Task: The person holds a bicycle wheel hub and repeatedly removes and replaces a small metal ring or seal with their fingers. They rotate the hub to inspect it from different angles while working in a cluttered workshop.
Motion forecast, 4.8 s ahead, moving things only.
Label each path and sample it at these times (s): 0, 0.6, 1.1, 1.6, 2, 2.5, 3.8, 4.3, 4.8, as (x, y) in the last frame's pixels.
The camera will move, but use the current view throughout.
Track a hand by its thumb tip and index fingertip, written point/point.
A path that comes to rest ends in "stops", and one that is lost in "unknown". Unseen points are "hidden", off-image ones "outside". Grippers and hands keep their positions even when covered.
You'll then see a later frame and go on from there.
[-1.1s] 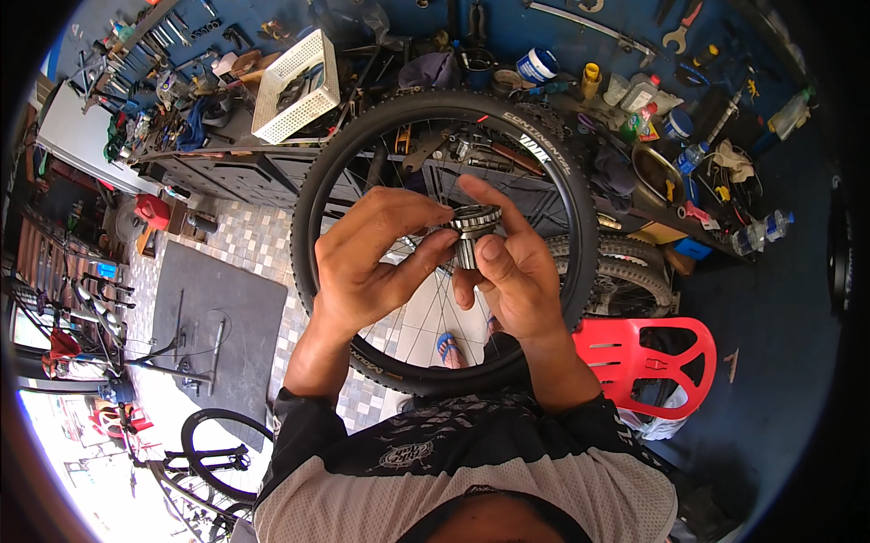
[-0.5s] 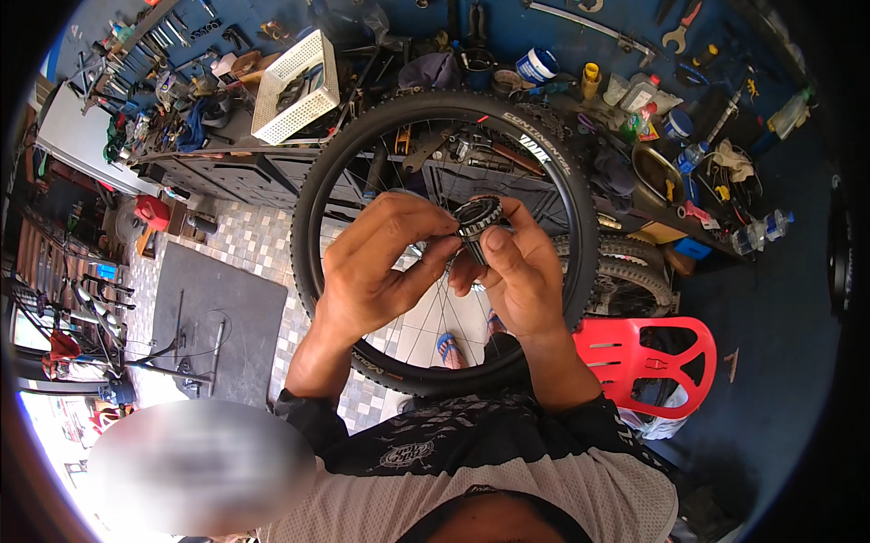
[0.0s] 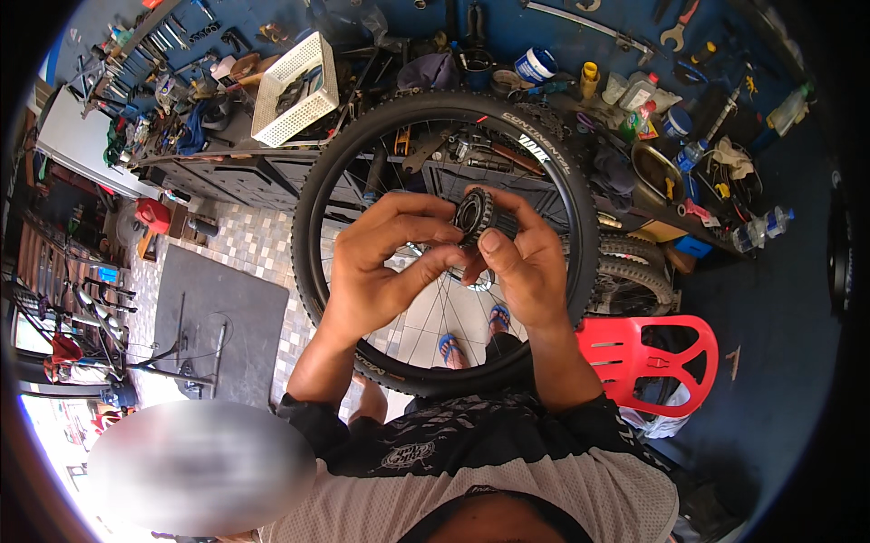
metal freehub body: (484, 221) (474, 239) (469, 247) (466, 248) (463, 249) (463, 254) (452, 259) (454, 270) (447, 279)
left hand: (455, 257)/(447, 226) (441, 261)/(436, 231) (435, 268)/(433, 218) (431, 267)/(432, 204) (430, 266)/(435, 200) (431, 270)/(437, 207) (422, 263)/(429, 244) (433, 274)/(436, 264) (429, 279)/(430, 273)
right hand: (483, 236)/(472, 194) (455, 274)/(464, 200) (453, 273)/(460, 203) (452, 278)/(459, 218) (453, 275)/(454, 215) (456, 284)/(458, 219) (455, 276)/(450, 235) (455, 284)/(453, 251) (504, 228)/(510, 194)

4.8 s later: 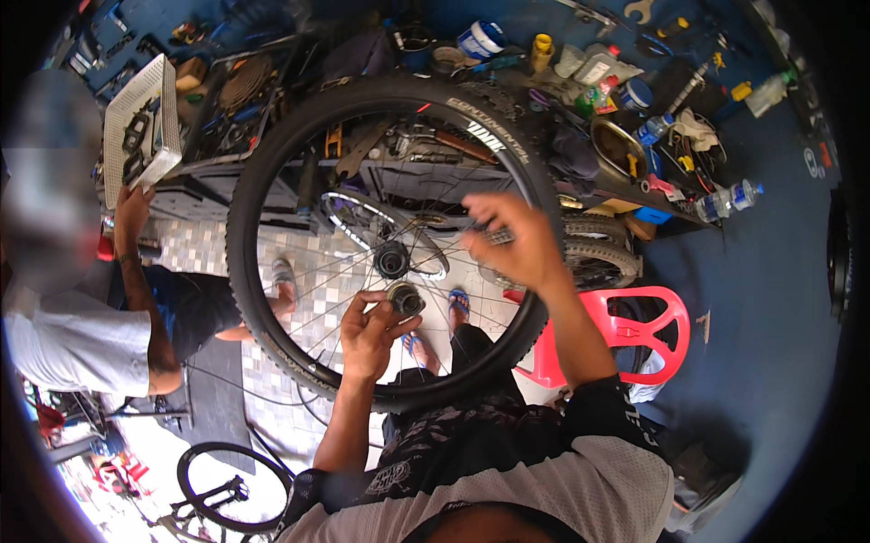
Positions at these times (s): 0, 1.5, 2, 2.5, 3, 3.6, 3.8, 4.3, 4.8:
metal freehub body: (405, 300) (417, 286) (396, 301) (408, 290) (413, 286) (408, 273) (404, 270) (399, 269) (395, 268)
left hand: (385, 304)/(385, 295) (391, 290)/(396, 281) (378, 307)/(379, 303) (392, 297)/(390, 294) (399, 297)/(398, 289) (392, 291)/(395, 277) (391, 286)/(393, 276) (389, 280)/(391, 275) (384, 283)/(378, 285)
right hand: (465, 244)/(470, 202) (557, 148)/(563, 141) (484, 249)/(478, 246) (412, 305)/(403, 273) (415, 302)/(407, 270) (413, 287)/(405, 257) (407, 284)/(400, 253) stops

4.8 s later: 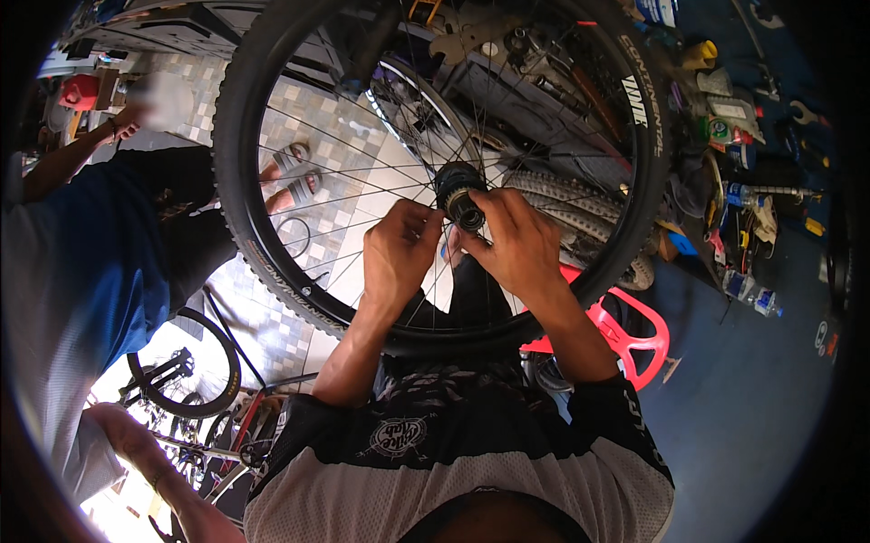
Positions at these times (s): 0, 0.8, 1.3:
left hand: (439, 219)/(428, 216) (438, 221)/(444, 191) (444, 227)/(445, 194)

